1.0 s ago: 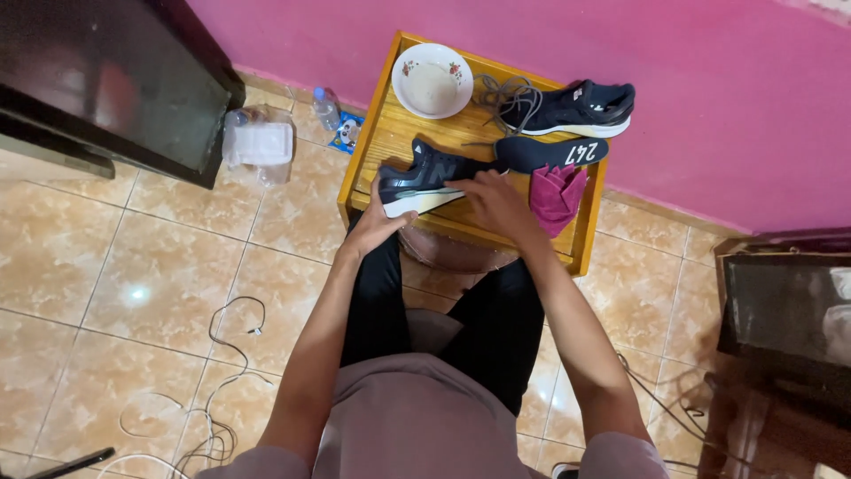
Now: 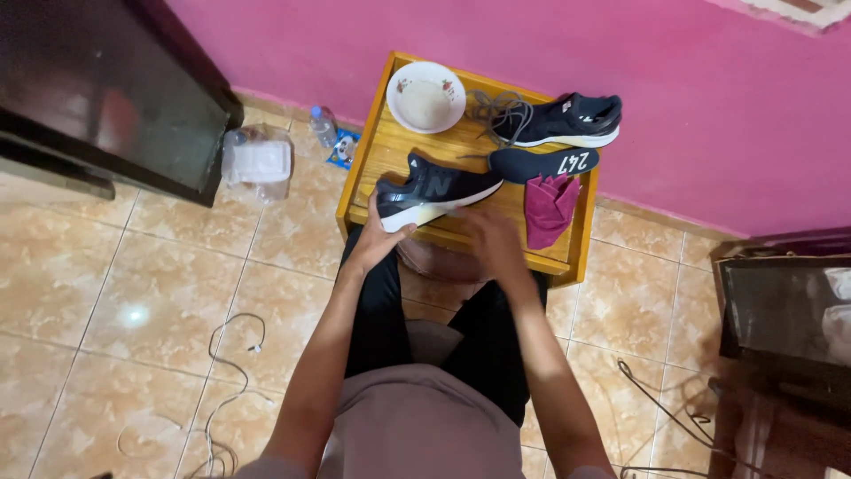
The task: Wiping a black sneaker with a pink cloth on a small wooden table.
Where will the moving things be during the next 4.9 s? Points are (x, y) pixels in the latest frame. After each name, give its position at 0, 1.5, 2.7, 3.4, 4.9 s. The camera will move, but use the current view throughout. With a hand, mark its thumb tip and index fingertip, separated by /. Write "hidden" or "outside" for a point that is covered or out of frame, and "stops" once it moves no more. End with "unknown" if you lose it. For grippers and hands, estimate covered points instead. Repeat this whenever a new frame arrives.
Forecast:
toothbrush: (439, 209) (411, 211) (402, 201) (427, 205) (419, 211)
left hand: (416, 222)/(380, 185) (423, 243)/(388, 196) (426, 250)/(390, 196) (423, 237)/(387, 188) (420, 233)/(389, 190)
right hand: (470, 227)/(456, 208) (440, 234)/(427, 210) (432, 222)/(417, 204) (475, 224)/(454, 209) (456, 219)/(439, 210)

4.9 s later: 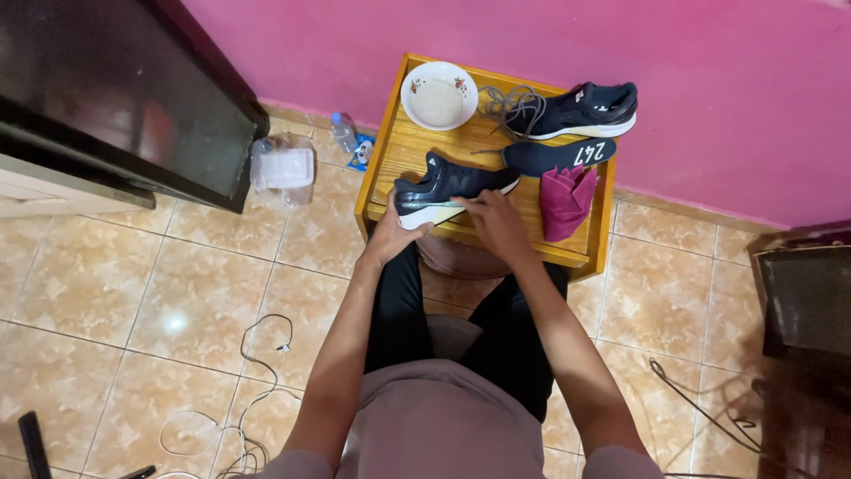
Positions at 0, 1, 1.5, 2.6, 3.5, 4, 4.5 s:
black sneaker with white sole: (452, 188) (452, 188) (448, 192) (463, 192) (464, 202) (462, 197) (459, 186)
toothbrush: (433, 204) (446, 201) (448, 210) (491, 207) (507, 205) (500, 205) (499, 190)
left hand: (435, 224)/(404, 185) (433, 221)/(401, 184) (434, 227)/(400, 185) (447, 218)/(400, 171) (442, 236)/(405, 180) (442, 226)/(402, 172) (441, 209)/(395, 162)
right hand: (470, 210)/(453, 202) (491, 210)/(469, 196) (471, 228)/(452, 213) (494, 246)/(494, 223) (513, 235)/(505, 229) (504, 244)/(501, 228) (499, 237)/(503, 209)

